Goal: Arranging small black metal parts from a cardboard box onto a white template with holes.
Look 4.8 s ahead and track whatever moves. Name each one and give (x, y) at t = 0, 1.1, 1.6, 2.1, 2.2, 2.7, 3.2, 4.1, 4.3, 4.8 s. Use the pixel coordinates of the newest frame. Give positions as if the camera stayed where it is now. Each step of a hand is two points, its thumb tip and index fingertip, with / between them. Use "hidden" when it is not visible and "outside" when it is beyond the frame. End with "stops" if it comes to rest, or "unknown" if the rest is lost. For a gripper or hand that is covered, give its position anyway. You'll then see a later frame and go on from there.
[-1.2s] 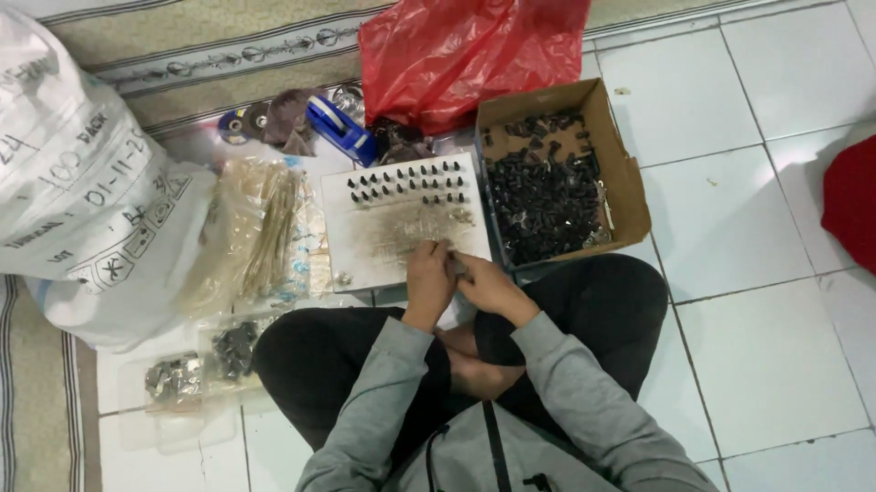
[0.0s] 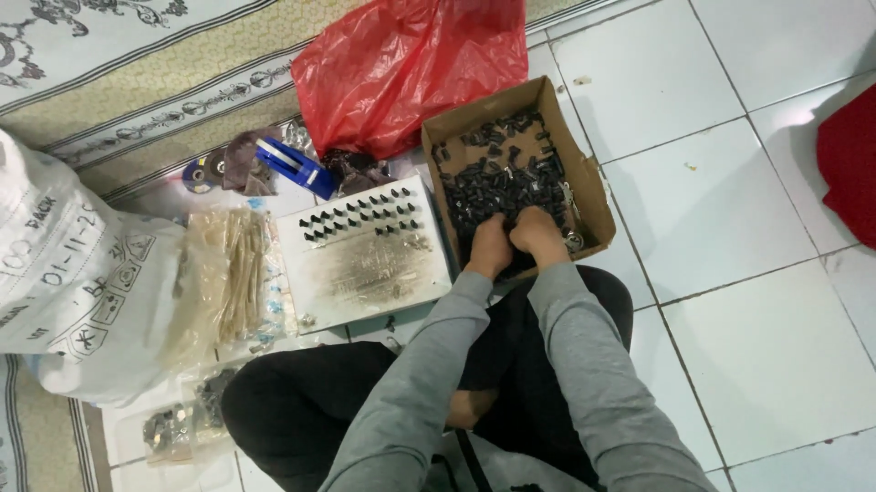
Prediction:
small black metal part: hidden hidden (506, 209) (353, 263) (342, 263) (325, 272) (331, 279) (331, 277) (330, 277) (342, 255)
left hand: (501, 238)/(506, 226) (493, 235)/(496, 238) (439, 247)/(442, 237) (351, 268)/(361, 262) (348, 268)/(358, 262) (344, 265)/(352, 259) (347, 273)/(354, 267) (332, 282)/(331, 263) (335, 281)/(338, 266) (350, 252)/(352, 246)
right hand: (522, 229)/(523, 222) (519, 225)/(520, 232) (496, 206)/(501, 205) (371, 257)/(372, 260) (361, 258)/(363, 259) (341, 266)/(341, 269) (348, 273)/(353, 275) (361, 264)/(365, 266) (358, 265)/(364, 264) (374, 272)/(371, 248)

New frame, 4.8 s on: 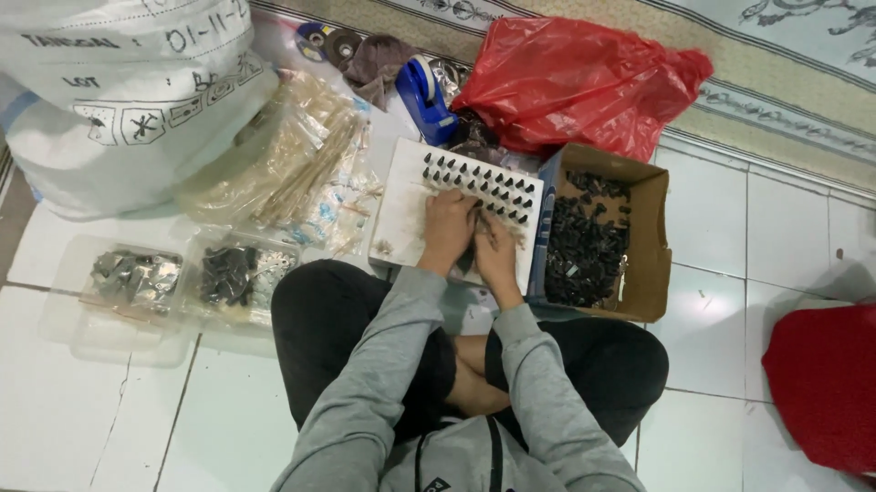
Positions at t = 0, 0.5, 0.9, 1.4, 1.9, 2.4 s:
small black metal part: (478, 205) (482, 205) (484, 205) (484, 205) (497, 190) (497, 190)
left hand: (474, 206)/(477, 201) (478, 208)/(482, 200) (480, 209)/(482, 200) (481, 210)/(482, 202) (488, 233)/(488, 222) (559, 268)/(557, 267)
right hand: (479, 236)/(481, 213) (481, 241)/(486, 208) (481, 240)/(485, 209) (479, 240)/(486, 210) (485, 269)/(487, 241) (566, 274)/(565, 272)

